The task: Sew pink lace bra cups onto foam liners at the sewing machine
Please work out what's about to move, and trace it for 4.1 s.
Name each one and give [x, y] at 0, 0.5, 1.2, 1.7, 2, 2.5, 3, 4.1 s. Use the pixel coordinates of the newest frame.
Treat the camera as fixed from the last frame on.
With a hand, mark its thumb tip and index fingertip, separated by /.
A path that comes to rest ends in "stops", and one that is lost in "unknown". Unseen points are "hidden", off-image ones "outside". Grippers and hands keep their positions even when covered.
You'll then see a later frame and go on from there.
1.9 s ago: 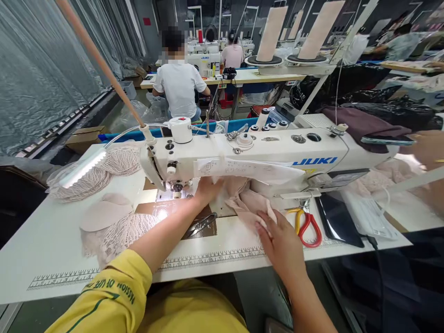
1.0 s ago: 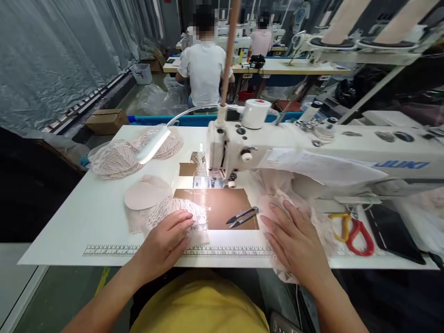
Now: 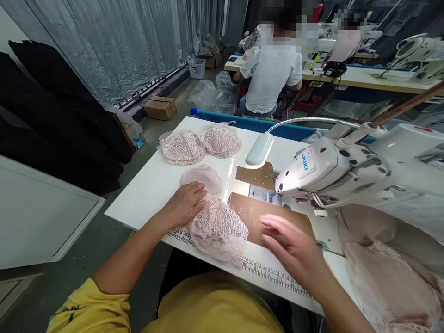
pink lace bra cup with foam liner: [218, 232] [210, 235] [229, 253] [243, 254] [265, 249] [264, 243] [250, 264] [217, 201]
left hand: [205, 201]/[209, 193] [196, 210]/[200, 193] [232, 239]/[233, 218] [235, 243]/[242, 221] [227, 236]/[237, 224] [236, 261]/[228, 262] [257, 262]/[253, 257] [221, 177]/[214, 181]
right hand: [266, 237]/[260, 224] [217, 212]/[222, 217] [243, 237]/[240, 245] [254, 236]/[257, 245] [292, 238]/[296, 248] [306, 236]/[310, 248] [264, 256]/[267, 262] [304, 233]/[298, 232]

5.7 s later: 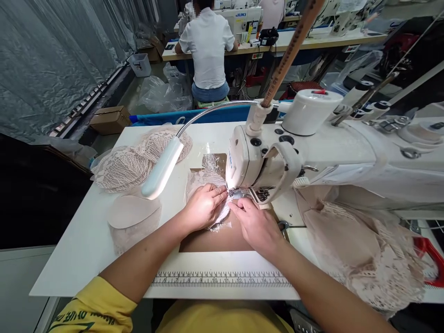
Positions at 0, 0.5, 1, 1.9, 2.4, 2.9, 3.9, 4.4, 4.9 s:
pink lace bra cup with foam liner: [207, 196] [205, 195] [214, 242] [220, 243] [221, 238] [211, 222] [199, 212] stops
left hand: [223, 203]/[230, 194] [212, 203]/[223, 194] [210, 210]/[216, 199] [220, 232]/[223, 226] [227, 222]/[231, 204] [214, 213]/[228, 200] [216, 216]/[210, 224] [217, 226]/[222, 227] [219, 229]/[230, 225]
right hand: [247, 216]/[229, 205] [246, 214]/[229, 205] [239, 224]/[228, 221] [243, 225]/[238, 229] [244, 216]/[233, 208] [242, 213]/[233, 209] [235, 224]/[226, 223] [249, 239]/[231, 231] [249, 238]/[231, 230]

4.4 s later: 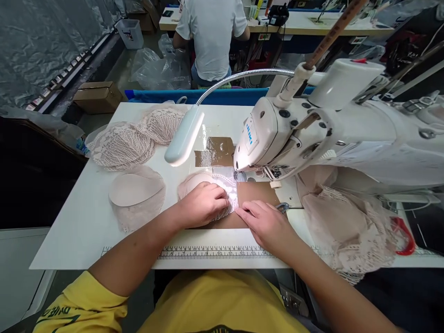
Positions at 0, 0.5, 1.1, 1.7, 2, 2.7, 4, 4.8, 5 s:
pink lace bra cup with foam liner: [207, 193] [205, 192] [207, 196] [207, 195] [209, 194] [208, 181] [212, 190] [213, 198] [213, 197]
left hand: [224, 206]/[227, 207] [224, 208]/[235, 206] [226, 204]/[236, 194] [227, 202]/[232, 194] [226, 200]/[236, 190] [224, 192]/[235, 184] [221, 182]/[219, 179] [230, 195]/[236, 184] [231, 195]/[237, 184]
right hand: [253, 218]/[235, 211] [253, 217]/[236, 209] [255, 213]/[239, 209] [256, 213]/[240, 209] [258, 214]/[241, 209] [252, 199]/[239, 196] [251, 190]/[237, 182] stops

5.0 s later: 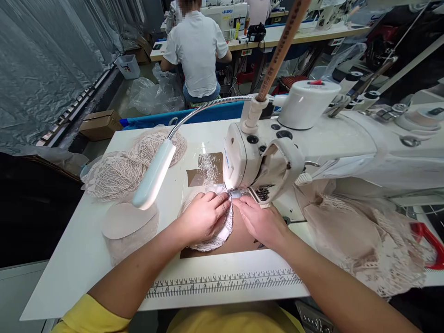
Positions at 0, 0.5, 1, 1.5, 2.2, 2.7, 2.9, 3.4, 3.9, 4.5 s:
pink lace bra cup with foam liner: [208, 218] [208, 216] [209, 209] [208, 197] [205, 193] [203, 193] [202, 193] stops
left hand: [226, 215]/[231, 202] [225, 215]/[230, 202] [224, 213]/[231, 201] [224, 206]/[230, 199] [225, 218]/[230, 206] [227, 213]/[232, 203] [227, 214]/[233, 203] [224, 211]/[225, 209] [224, 216]/[228, 212] [228, 215]/[232, 204]
right hand: [246, 209]/[232, 200] [244, 211]/[231, 206] [244, 208]/[231, 202] [243, 210]/[230, 203] [244, 208]/[231, 199] [244, 209]/[230, 200] [244, 209]/[231, 200] [246, 210]/[232, 202] [245, 214]/[230, 209] [245, 213]/[231, 209]

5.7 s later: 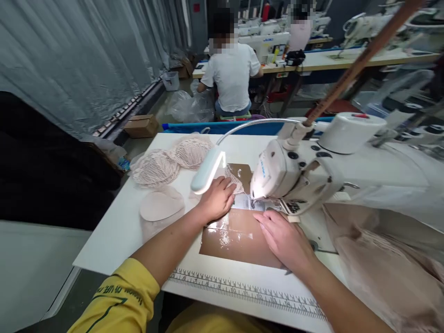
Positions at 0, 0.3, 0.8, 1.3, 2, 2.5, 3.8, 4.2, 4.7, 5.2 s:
pink lace bra cup with foam liner: [162, 210] [162, 210] [177, 241] [238, 252] [240, 255] [241, 249] [232, 227] stops
left hand: [234, 195]/[237, 186] [226, 197]/[224, 182] [167, 227]/[165, 224] [237, 219]/[231, 223] [257, 224]/[246, 221] [241, 207]/[243, 211] [245, 225]/[252, 217] [249, 229]/[252, 220] [245, 230]/[253, 220] [245, 231]/[253, 219]
right hand: [266, 223]/[255, 216] [265, 224]/[256, 216] [266, 225]/[254, 218] [258, 240]/[255, 238] [260, 230]/[257, 233] [260, 229]/[254, 230] [270, 217]/[258, 212] [269, 222]/[255, 217] [271, 225]/[257, 226] [267, 224]/[256, 224]

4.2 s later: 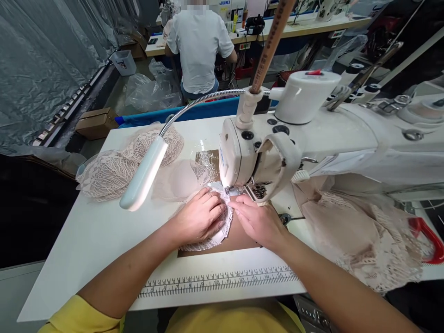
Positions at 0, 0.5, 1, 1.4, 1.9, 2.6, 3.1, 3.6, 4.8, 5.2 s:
left hand: [224, 220]/[226, 209] [220, 221]/[228, 209] [221, 222]/[227, 208] [220, 211]/[227, 200] [219, 216]/[223, 201] [213, 209]/[212, 202] [214, 213]/[215, 202] [210, 210]/[209, 211] [221, 212]/[228, 204] [218, 215]/[231, 205]
right hand: [242, 207]/[229, 205] [245, 210]/[232, 213] [241, 209]/[231, 211] [241, 205]/[229, 201] [241, 205]/[230, 202] [228, 227]/[225, 223] [228, 222]/[226, 217] [240, 211]/[229, 208] [236, 219]/[228, 219] [242, 209]/[228, 201]

